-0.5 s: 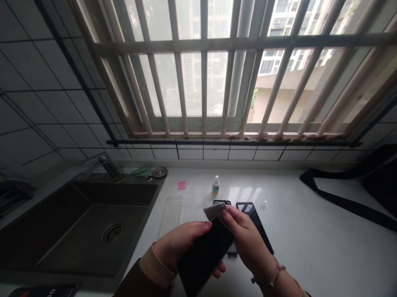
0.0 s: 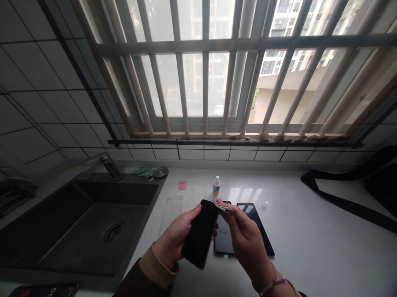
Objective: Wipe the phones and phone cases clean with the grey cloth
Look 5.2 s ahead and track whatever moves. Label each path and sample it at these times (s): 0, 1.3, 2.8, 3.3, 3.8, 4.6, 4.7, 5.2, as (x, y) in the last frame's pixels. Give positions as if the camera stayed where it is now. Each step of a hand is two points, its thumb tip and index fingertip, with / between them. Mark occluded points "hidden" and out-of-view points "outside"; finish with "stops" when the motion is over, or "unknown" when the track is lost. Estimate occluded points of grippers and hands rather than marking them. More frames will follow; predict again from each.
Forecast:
pink smartphone: (200, 233) (200, 232) (203, 222) (194, 216) (193, 215) (190, 209) (190, 208) (193, 208)
grey cloth: (221, 206) (241, 200) (198, 251) (199, 240) (202, 231) (217, 217) (216, 217) (215, 222)
left hand: (203, 204)/(214, 211) (198, 202)/(213, 210) (203, 203)/(213, 217) (186, 195)/(196, 202) (180, 195)/(194, 202) (174, 204)/(176, 195) (177, 204)/(174, 196) (175, 194)/(176, 198)
right hand: (226, 215)/(216, 205) (244, 203)/(237, 198) (206, 249)/(195, 255) (210, 253)/(195, 247) (213, 240)/(197, 234) (221, 213)/(213, 210) (220, 214)/(212, 211) (223, 225)/(213, 217)

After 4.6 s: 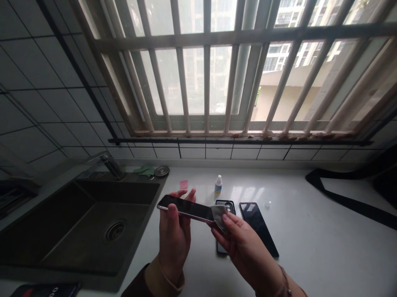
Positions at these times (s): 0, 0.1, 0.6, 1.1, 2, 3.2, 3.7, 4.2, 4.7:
pink smartphone: (191, 210) (191, 209) (195, 209) (203, 204) (213, 227) (204, 218) (214, 237) (210, 231) (198, 222)
grey cloth: (219, 218) (218, 218) (217, 223) (213, 227) (240, 200) (225, 215) (220, 206) (206, 218) (194, 240)
left hand: (174, 205)/(176, 195) (178, 205)/(175, 196) (176, 195)/(177, 198) (188, 197)/(191, 192) (207, 208)/(225, 213) (198, 201)/(214, 206) (215, 214)/(227, 225) (204, 205)/(225, 212) (190, 203)/(211, 213)
right hand: (223, 214)/(215, 210) (222, 215)/(214, 211) (226, 227)/(214, 219) (218, 222)/(209, 218) (242, 203)/(236, 197) (231, 208)/(222, 206) (229, 214)/(219, 202) (219, 230)/(202, 218) (206, 248)/(189, 246)

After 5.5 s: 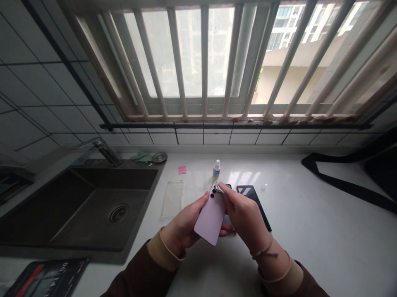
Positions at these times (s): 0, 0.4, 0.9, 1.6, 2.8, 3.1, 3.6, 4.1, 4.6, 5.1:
pink smartphone: (210, 215) (204, 207) (197, 196) (203, 204) (167, 186) (171, 188) (171, 189) (172, 189) (173, 187) (175, 188)
grey cloth: (218, 188) (204, 202) (195, 228) (210, 196) (213, 211) stops
left hand: (210, 192)/(227, 202) (203, 189)/(218, 194) (191, 184)/(206, 187) (198, 184)/(215, 187) (174, 188)/(166, 178) (178, 191)/(170, 181) (178, 192)/(170, 181) (178, 191)/(170, 181) (180, 190)/(171, 180) (182, 190)/(172, 181)
right hand: (228, 195)/(219, 184) (216, 211)/(204, 203) (208, 228)/(194, 226) (222, 203)/(210, 196) (225, 216)/(212, 209) stops

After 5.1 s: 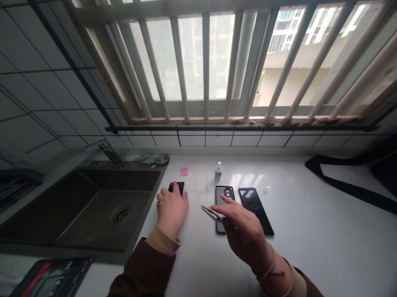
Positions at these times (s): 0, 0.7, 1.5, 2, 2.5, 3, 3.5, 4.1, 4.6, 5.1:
pink smartphone: (177, 190) (180, 192) (181, 192) (183, 194) (180, 200) stops
grey cloth: (212, 214) (216, 204) (225, 203) (227, 205) (223, 206) (219, 201) (221, 197) (225, 188) (213, 194) (202, 215)
black-edged translucent phone case: (225, 207) (225, 207) (225, 207) (224, 209) (219, 211) (215, 206) (206, 203) (219, 222) (219, 217) (207, 206)
left hand: (183, 192)/(174, 183) (188, 196)/(179, 185) (188, 196)/(178, 185) (191, 197)/(180, 186) (205, 194)/(204, 194) (204, 188)/(206, 183) (195, 185)/(212, 185) (213, 197)/(230, 206) (212, 194)/(225, 191) (196, 188)/(216, 198)
right hand: (226, 218)/(213, 211) (226, 208)/(216, 200) (230, 203)/(228, 205) (236, 206)/(233, 210) (231, 203)/(228, 208) (226, 199)/(220, 201) (226, 192)/(221, 192) (232, 195)/(224, 186) (221, 205)/(210, 194) (209, 222)/(195, 221)

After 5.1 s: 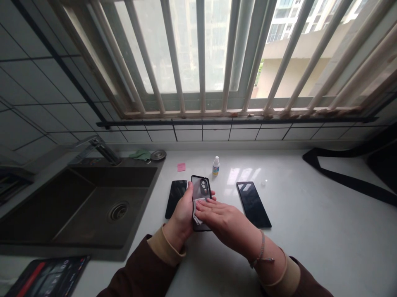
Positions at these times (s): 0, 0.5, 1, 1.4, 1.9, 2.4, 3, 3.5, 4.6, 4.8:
grey cloth: (198, 210) (203, 208) (206, 196) (194, 218) (234, 180) (205, 202) (200, 211) (199, 220) (227, 189) (228, 189)
black-edged translucent phone case: (202, 203) (199, 200) (210, 215) (196, 201) (205, 209) (205, 208) (197, 202) (194, 200) (218, 199) (218, 199)
left hand: (193, 183)/(213, 193) (190, 180)/(209, 186) (205, 186)/(222, 190) (187, 180)/(203, 188) (197, 183)/(213, 191) (199, 185)/(207, 184) (184, 183)/(201, 184) (182, 179)/(198, 181) (226, 213)/(217, 179) (227, 214)/(218, 179)
right hand: (206, 217)/(192, 217) (212, 204)/(203, 206) (220, 202)/(204, 193) (205, 224)/(192, 225) (235, 183)/(229, 176) (220, 205)/(203, 201) (210, 215)/(199, 217) (206, 218)/(198, 221) (230, 185)/(221, 184) (230, 186)/(222, 184)

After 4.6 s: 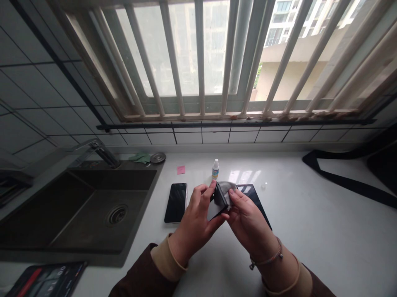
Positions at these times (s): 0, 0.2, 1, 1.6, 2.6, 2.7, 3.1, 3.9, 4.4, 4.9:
grey cloth: (226, 192) (227, 193) (220, 201) (200, 228) (210, 200) (212, 199) (213, 200) (208, 209) (200, 229) (200, 232)
black-edged translucent phone case: (217, 203) (217, 203) (208, 195) (193, 202) (205, 226) (207, 225) (206, 224) (200, 216) (192, 208) (194, 207)
left hand: (226, 218)/(216, 183) (226, 218)/(217, 182) (209, 206)/(207, 177) (179, 195)/(195, 184) (201, 189)/(217, 198) (201, 190)/(217, 197) (203, 190)/(216, 199) (196, 188)/(209, 193) (182, 183)/(196, 185) (180, 181)/(198, 187)
right hand: (229, 189)/(220, 188) (229, 189)/(222, 188) (225, 200)/(217, 200) (204, 224)/(198, 229) (221, 201)/(210, 198) (220, 202)/(209, 198) (222, 201)/(212, 198) (212, 211)/(204, 212) (206, 230)/(197, 237) (199, 230)/(199, 240)

